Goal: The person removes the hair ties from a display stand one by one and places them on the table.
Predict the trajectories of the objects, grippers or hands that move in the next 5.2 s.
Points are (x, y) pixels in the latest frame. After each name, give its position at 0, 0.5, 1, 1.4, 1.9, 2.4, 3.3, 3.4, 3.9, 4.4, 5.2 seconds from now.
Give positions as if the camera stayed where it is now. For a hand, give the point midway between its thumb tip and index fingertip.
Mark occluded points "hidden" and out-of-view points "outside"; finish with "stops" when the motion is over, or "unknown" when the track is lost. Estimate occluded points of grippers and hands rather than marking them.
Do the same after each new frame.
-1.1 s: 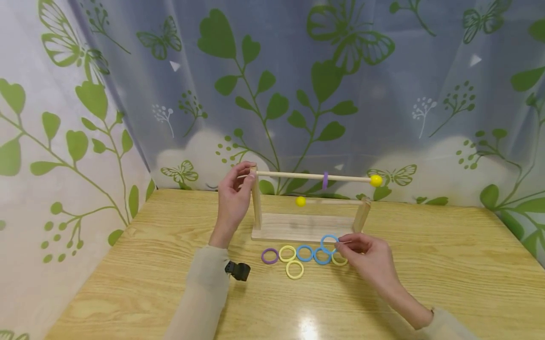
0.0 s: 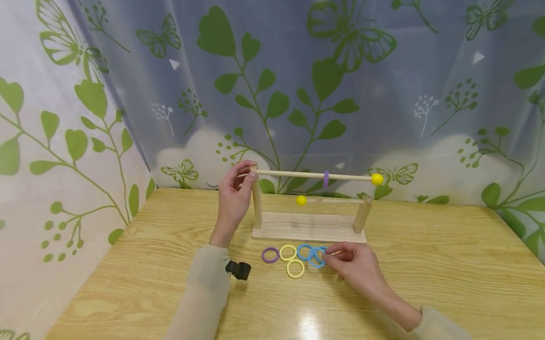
blue hair tie: (317, 259) (316, 265) (314, 268) stops
right hand: (322, 251) (321, 256) (319, 259) (318, 260) (319, 259) (322, 254) (329, 230) (330, 227) (333, 214) (332, 204) (328, 192)

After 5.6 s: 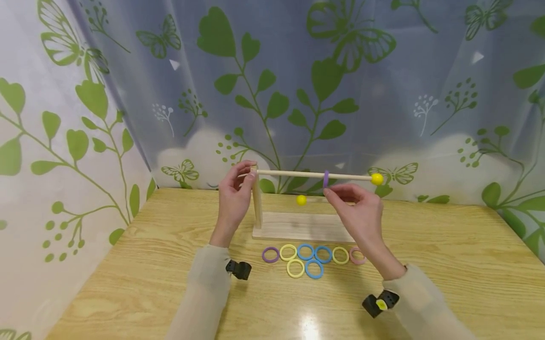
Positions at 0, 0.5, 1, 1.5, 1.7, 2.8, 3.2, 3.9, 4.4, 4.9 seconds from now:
purple hair tie: (326, 179) (327, 178) (326, 177) (328, 177) (330, 177) (340, 175) (344, 175) (353, 175) (359, 175) (365, 176)
right hand: (324, 189) (322, 188) (320, 185) (323, 183) (325, 183) (335, 181) (339, 181) (347, 181) (354, 181) (358, 182)

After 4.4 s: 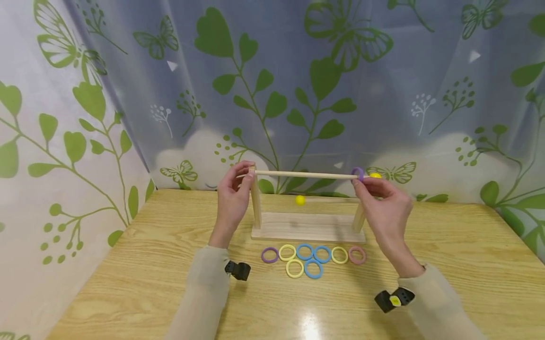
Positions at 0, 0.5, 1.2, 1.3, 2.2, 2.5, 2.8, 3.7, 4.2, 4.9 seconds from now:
purple hair tie: (358, 175) (363, 176) (372, 177) (374, 177) (384, 177) (387, 180) (391, 186) (393, 204) (390, 215) (377, 226)
right hand: (352, 181) (357, 181) (366, 182) (367, 182) (378, 182) (383, 184) (389, 188) (390, 206) (387, 216) (376, 225)

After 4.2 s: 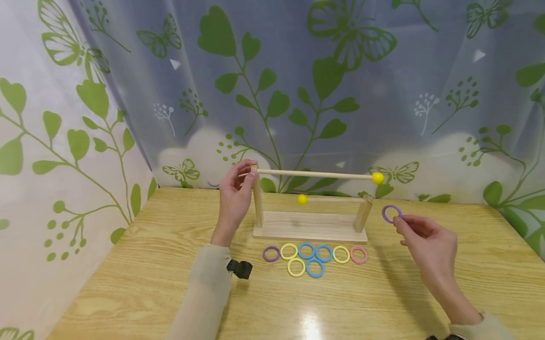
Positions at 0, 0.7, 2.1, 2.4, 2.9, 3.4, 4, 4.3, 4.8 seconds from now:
purple hair tie: (392, 214) (379, 226) (355, 245) (352, 250) (346, 257) (340, 262) (336, 268) stops
right hand: (389, 216) (378, 225) (357, 239) (353, 243) (347, 250) (341, 255) (337, 260) stops

